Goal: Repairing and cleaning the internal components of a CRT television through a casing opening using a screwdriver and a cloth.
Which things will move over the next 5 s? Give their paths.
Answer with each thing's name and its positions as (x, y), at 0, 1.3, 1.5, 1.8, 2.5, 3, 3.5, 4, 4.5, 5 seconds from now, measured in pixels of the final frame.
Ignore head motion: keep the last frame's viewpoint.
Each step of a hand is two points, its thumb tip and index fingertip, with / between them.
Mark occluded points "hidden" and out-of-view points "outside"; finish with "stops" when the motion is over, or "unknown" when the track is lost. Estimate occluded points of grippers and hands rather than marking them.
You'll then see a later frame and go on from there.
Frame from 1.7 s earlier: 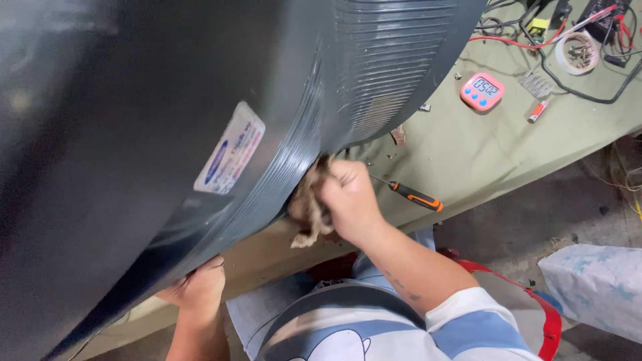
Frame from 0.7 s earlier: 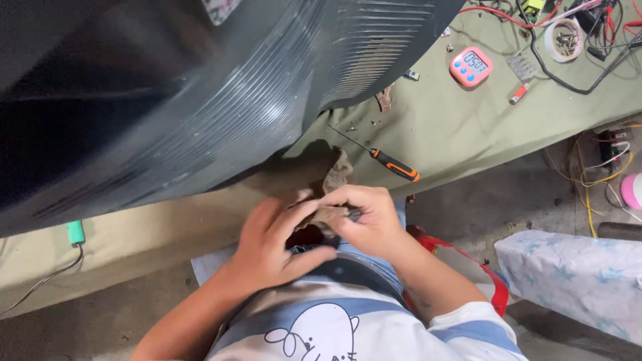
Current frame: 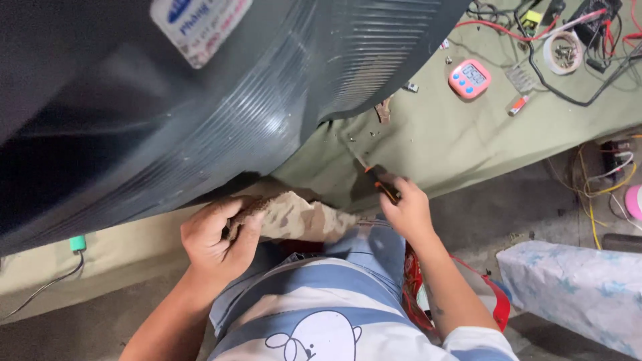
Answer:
dirty brown cloth rag: (293, 218) (284, 218) (290, 216) (297, 219) (293, 217) (289, 216) (284, 228) (293, 226) (289, 221) (285, 229)
orange and black screwdriver: (375, 178) (319, 261) (326, 246) (336, 262) (374, 250) (351, 259) (350, 277) (346, 283) (329, 286) (349, 277)
left hand: (257, 213)/(253, 206) (251, 196)/(255, 178) (271, 205)/(272, 191) (303, 196)/(302, 187) (282, 189)/(287, 179) (269, 196)/(283, 179) (268, 209)/(282, 196) (291, 213)/(282, 200) (287, 206)/(287, 201) (290, 220)/(286, 207)
right hand: (378, 191)/(383, 180) (322, 263)/(304, 238) (328, 244)/(311, 222) (336, 258)/(316, 231) (329, 244)/(317, 221) (319, 248)/(310, 221) (328, 255)/(320, 243) (313, 238)/(313, 208) (280, 273)/(303, 237) (278, 250)/(305, 216)

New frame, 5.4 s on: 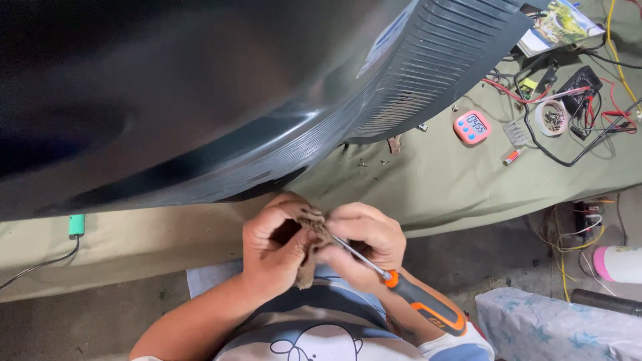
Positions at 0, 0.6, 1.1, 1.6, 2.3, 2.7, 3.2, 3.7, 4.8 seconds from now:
dirty brown cloth rag: (311, 239) (323, 185) (315, 180) (308, 187) (332, 159) (297, 188) (296, 185) (307, 178) (325, 169)
orange and black screwdriver: (392, 280) (403, 239) (394, 239) (388, 240) (415, 216) (375, 246) (383, 246) (388, 240) (397, 219)
left hand: (315, 227)/(311, 217) (225, 206)/(173, 165) (226, 195)/(179, 165) (233, 201)/(179, 171) (226, 197)/(151, 167) (238, 193)/(189, 174) (234, 193)/(208, 184) (238, 194)/(223, 193) (230, 200)/(192, 177)
right hand: (316, 249)/(329, 230) (340, 174)/(340, 179) (331, 185)/(330, 176) (331, 188)/(322, 179) (361, 155)/(359, 152) (319, 188)/(322, 181) (324, 191)/(324, 183) (336, 176)/(338, 170) (363, 149)/(355, 154)

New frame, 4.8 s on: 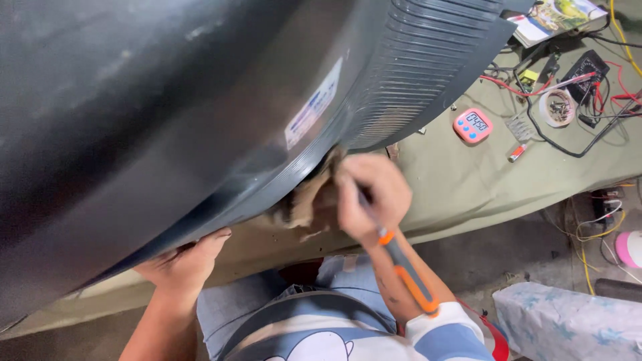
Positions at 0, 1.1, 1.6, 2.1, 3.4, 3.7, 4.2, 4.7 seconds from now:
dirty brown cloth rag: (312, 194) (312, 189) (294, 200) (308, 193) (307, 194) (316, 189) (304, 197) (312, 187)
orange and black screwdriver: (389, 241) (396, 242) (375, 257) (399, 247) (396, 242) (401, 235) (389, 246) (394, 236)
left hand: (226, 224)/(186, 205) (226, 232)/(192, 229) (228, 222)/(200, 227) (203, 223)/(185, 214) (226, 229)/(191, 221) (226, 228)/(193, 213) (222, 227)/(184, 209) (221, 234)/(187, 209)
right hand: (349, 170)/(341, 177) (340, 183)/(341, 180) (325, 197)/(325, 195) (340, 188)/(340, 183) (330, 191)/(330, 189) (339, 182)/(333, 187) (333, 188)/(331, 187) (337, 182)/(333, 183)

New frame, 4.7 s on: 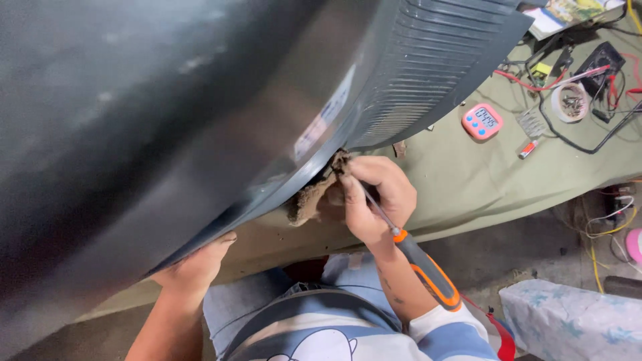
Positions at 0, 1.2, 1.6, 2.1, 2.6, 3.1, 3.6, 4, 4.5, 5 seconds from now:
dirty brown cloth rag: (318, 189) (301, 197) (308, 203) (314, 196) (300, 205) (299, 205) (279, 219) (284, 213) stops
orange and black screwdriver: (402, 239) (383, 255) (396, 248) (404, 244) (397, 256) (390, 261) (368, 280) (372, 270) (369, 271) (376, 267)
left hand: (227, 233)/(193, 209) (228, 216)/(189, 199) (231, 217)/(190, 204) (233, 229)/(192, 211) (235, 224)/(196, 210) (239, 224)/(216, 220) (231, 223)/(210, 216) (231, 229)/(220, 220) (233, 227)/(220, 221) (227, 216)/(203, 207)
right hand: (344, 184)/(339, 184) (327, 198)/(330, 194) (333, 199)/(328, 197) (339, 185)/(335, 190) (332, 200)/(332, 197) (327, 203)/(328, 201) (305, 224)/(304, 220) (309, 213)/(313, 207) (302, 216)/(305, 208) (308, 214)/(307, 209)

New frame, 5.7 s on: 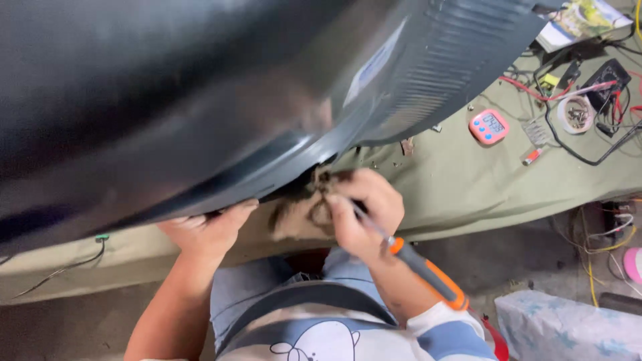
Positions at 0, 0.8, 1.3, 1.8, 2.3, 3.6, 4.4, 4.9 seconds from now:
dirty brown cloth rag: (303, 209) (294, 217) (285, 201) (298, 199) (292, 197) (286, 202) (275, 213) (281, 209)
orange and black screwdriver: (398, 248) (375, 260) (365, 270) (392, 253) (372, 264) (367, 264) (355, 274) (371, 270)
left hand: (240, 193)/(207, 178) (248, 205)/(232, 197) (253, 205)/(229, 194) (249, 207)/(233, 200) (246, 207)/(230, 202) (258, 202)/(249, 196) (252, 201)/(231, 189) (255, 210)/(248, 200)
right hand: (329, 201)/(327, 200) (312, 197)/(316, 199) (300, 208)/(302, 207) (328, 189)/(332, 186) (310, 196)/(317, 193) (307, 213)/(303, 199) (298, 218)/(293, 213) (308, 214)/(307, 201)

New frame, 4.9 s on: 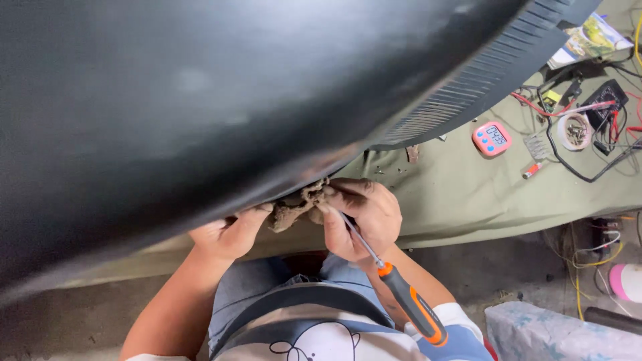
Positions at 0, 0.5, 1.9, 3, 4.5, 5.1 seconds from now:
dirty brown cloth rag: (298, 205) (277, 213) (288, 215) (297, 214) (238, 239) (265, 310)
orange and black screwdriver: (387, 272) (359, 287) (374, 283) (397, 288) (334, 323) (391, 281)
left hand: (266, 204)/(259, 194) (260, 203)/(251, 188) (260, 200)/(247, 189) (262, 199)/(250, 189) (217, 200)/(228, 176) (210, 211)/(217, 169)
right hand: (325, 211)/(324, 198) (294, 222)/(290, 210) (301, 223)/(298, 210) (325, 212)/(324, 200) (248, 245)/(249, 234) (251, 284)/(254, 271)

